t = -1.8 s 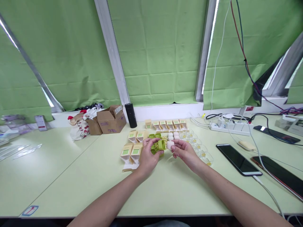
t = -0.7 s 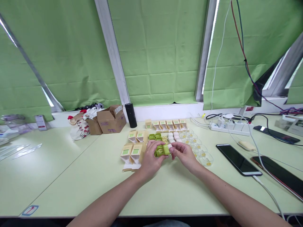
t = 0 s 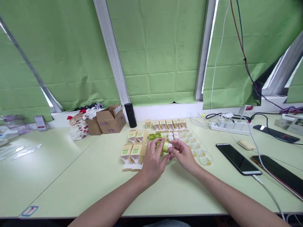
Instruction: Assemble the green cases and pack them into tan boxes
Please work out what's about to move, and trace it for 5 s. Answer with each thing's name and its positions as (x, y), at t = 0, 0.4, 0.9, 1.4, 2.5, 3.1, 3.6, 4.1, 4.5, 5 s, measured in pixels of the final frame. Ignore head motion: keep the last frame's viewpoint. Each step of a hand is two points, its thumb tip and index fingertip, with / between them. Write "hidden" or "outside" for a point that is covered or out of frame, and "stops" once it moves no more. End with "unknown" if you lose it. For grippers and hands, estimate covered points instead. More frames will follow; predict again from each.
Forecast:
left hand: (167, 153)/(166, 139) (163, 148)/(162, 137) (167, 150)/(167, 140) (167, 149)/(167, 140) (170, 152)/(168, 140) (171, 150)/(169, 141) (170, 150)/(169, 140) (171, 151)/(168, 140) (171, 151)/(168, 140) (161, 146)/(161, 139)

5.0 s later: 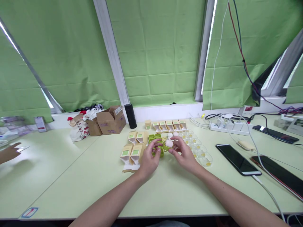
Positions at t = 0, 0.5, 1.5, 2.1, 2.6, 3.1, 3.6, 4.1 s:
green case lid: (165, 146) (165, 146) (164, 143) (159, 139) (159, 138) (158, 139) (158, 138) (153, 134)
white case insert: (169, 143) (169, 143) hidden (162, 143) (162, 142) (160, 142) (160, 141) (155, 137)
clear case shell with yellow sticker: (206, 161) (206, 161) (206, 161) (206, 161) (206, 160) (172, 159) (170, 159) (168, 139)
left hand: (161, 147)/(161, 140) (161, 151)/(169, 144) (164, 147)/(161, 141) (159, 140)/(158, 149) (158, 139)/(158, 149) (158, 139)/(158, 148) (157, 138)/(157, 146) (152, 135)/(153, 141)
right hand: (169, 149)/(170, 140) (170, 145)/(169, 142) (172, 143)/(168, 149) (200, 147)/(196, 147) (215, 160)/(212, 165) (182, 162)/(177, 164) (174, 163)/(170, 153) (170, 135)/(170, 134)

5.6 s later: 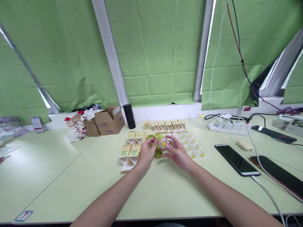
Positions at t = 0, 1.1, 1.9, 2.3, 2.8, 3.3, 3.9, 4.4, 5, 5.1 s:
green case lid: (159, 139) (161, 142) (162, 142) (163, 140) (164, 141) (167, 139) (167, 139) (163, 142) (162, 144) (163, 146)
left hand: (159, 138)/(159, 137) (162, 142)/(160, 138) (162, 142)/(161, 138) (163, 145)/(161, 137) (164, 144)/(162, 139) (163, 145)/(161, 137) (163, 145)/(161, 138) (165, 146)/(160, 136) (165, 148)/(163, 139) (167, 152)/(165, 142)
right hand: (165, 145)/(167, 137) (162, 149)/(165, 137) (162, 149)/(164, 138) (164, 146)/(166, 137) (164, 146)/(166, 139) (172, 140)/(169, 136) (172, 140)/(169, 135) (167, 146)/(170, 134) (170, 142)/(171, 133) (174, 138)/(174, 131)

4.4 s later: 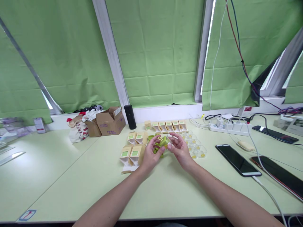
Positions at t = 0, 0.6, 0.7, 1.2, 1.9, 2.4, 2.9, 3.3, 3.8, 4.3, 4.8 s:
green case lid: (164, 143) (162, 144) (163, 146) (170, 158) stops
clear case shell with yellow sticker: (167, 144) (166, 145) (165, 148) (170, 162) stops
tan box with green label: (156, 127) (156, 127) (156, 127) (156, 127) (156, 127) (156, 127) (158, 124) (159, 122) (174, 128) (172, 135) (165, 147)
left hand: (166, 146)/(161, 136) (166, 148)/(163, 139) (168, 152)/(166, 142) (174, 167)/(174, 157) (161, 144)/(163, 139) (158, 132)/(156, 128) unknown
right hand: (167, 146)/(171, 135) (170, 142)/(171, 133) (174, 138)/(174, 131) (172, 137)/(171, 133) (175, 138)/(173, 135) (174, 139)/(172, 136) (174, 138)/(172, 135) (174, 136)/(173, 134) (171, 134)/(172, 130) (171, 142)/(170, 134) (174, 145)/(171, 132)

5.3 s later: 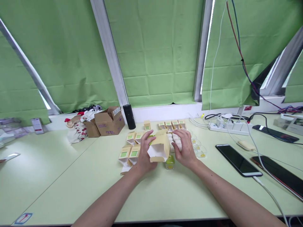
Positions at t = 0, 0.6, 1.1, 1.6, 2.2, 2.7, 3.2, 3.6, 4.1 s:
tan box with green label: (160, 146) (157, 133) (159, 136) (160, 137) stops
left hand: (163, 153)/(157, 139) (155, 141)/(150, 130) (155, 140)/(152, 135) (155, 141)/(153, 137) (160, 148)/(158, 137) stops
right hand: (174, 143)/(172, 132) (172, 144)/(170, 134) (171, 146)/(166, 136) (171, 145)/(164, 138) (170, 145)/(166, 136) (169, 147)/(165, 136) (168, 147)/(165, 137) stops

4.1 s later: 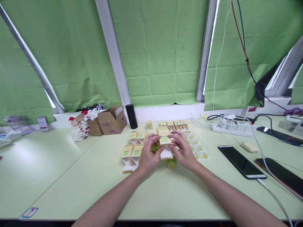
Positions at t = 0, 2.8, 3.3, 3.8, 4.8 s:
tan box with green label: (164, 139) (163, 137) (163, 138) (163, 138) (161, 134)
right hand: (171, 144)/(168, 137) (168, 149)/(167, 139) (169, 147)/(167, 139) (169, 147)/(166, 140) (168, 150)/(167, 136)

